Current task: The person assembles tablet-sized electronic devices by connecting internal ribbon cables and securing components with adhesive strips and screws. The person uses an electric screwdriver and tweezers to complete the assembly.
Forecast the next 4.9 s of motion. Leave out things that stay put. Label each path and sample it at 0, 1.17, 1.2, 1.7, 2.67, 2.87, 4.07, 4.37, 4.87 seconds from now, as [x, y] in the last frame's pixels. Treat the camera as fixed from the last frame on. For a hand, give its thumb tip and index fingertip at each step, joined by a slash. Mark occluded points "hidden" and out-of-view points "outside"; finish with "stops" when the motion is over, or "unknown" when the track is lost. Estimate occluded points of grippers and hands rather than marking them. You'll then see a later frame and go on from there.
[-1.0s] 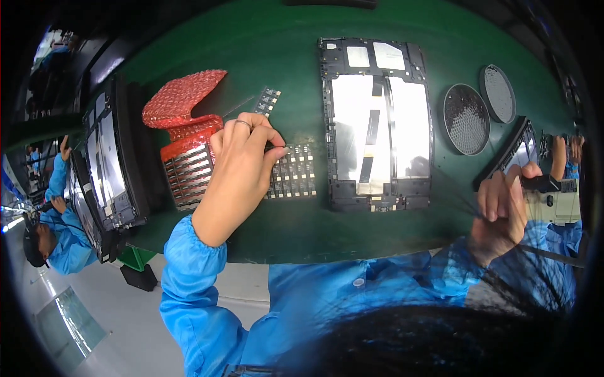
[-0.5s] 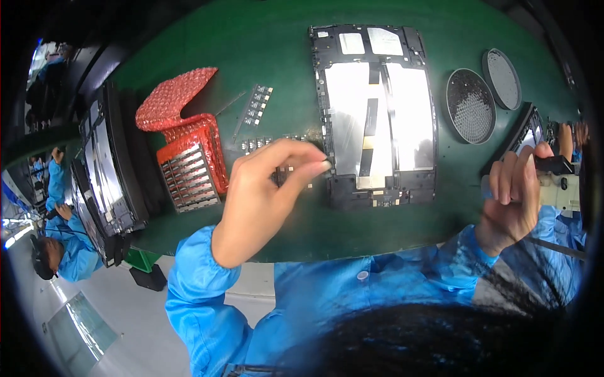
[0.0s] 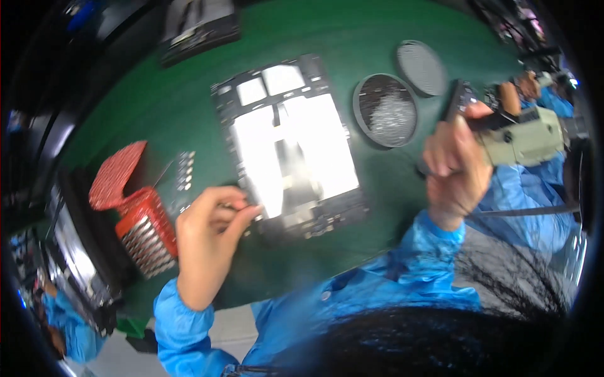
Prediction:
pale green electric screwdriver: [510, 141] [474, 128] [471, 128] [458, 128] [282, 204] [290, 194] [295, 226] [302, 222] [290, 231]
tiny circuit board: [258, 216] [260, 217] [260, 217] [258, 217] [274, 206] [277, 206] stops
left hand: [253, 211]/[241, 201] [249, 219]/[247, 211] [249, 219]/[247, 211] [254, 219]/[239, 206] [266, 216]/[254, 197] [267, 215]/[255, 197] [271, 217]/[267, 205] stops
right hand: [460, 125]/[465, 99] [407, 118]/[422, 103] [404, 121]/[419, 106] [396, 112]/[413, 100] [241, 189]/[268, 138] [247, 180]/[271, 138] [284, 208]/[269, 174] [290, 208]/[278, 157] [268, 226]/[275, 161]

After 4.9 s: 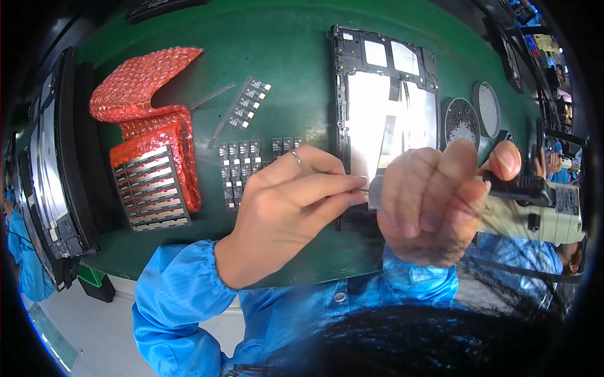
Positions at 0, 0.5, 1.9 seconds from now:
pale green electric screwdriver: [517, 214] [517, 217] [475, 187]
left hand: [349, 195]/[355, 179] [350, 200]/[356, 175] [345, 189]/[325, 152]
right hand: [467, 207]/[506, 145] [464, 210]/[497, 148] [425, 162]/[456, 122]

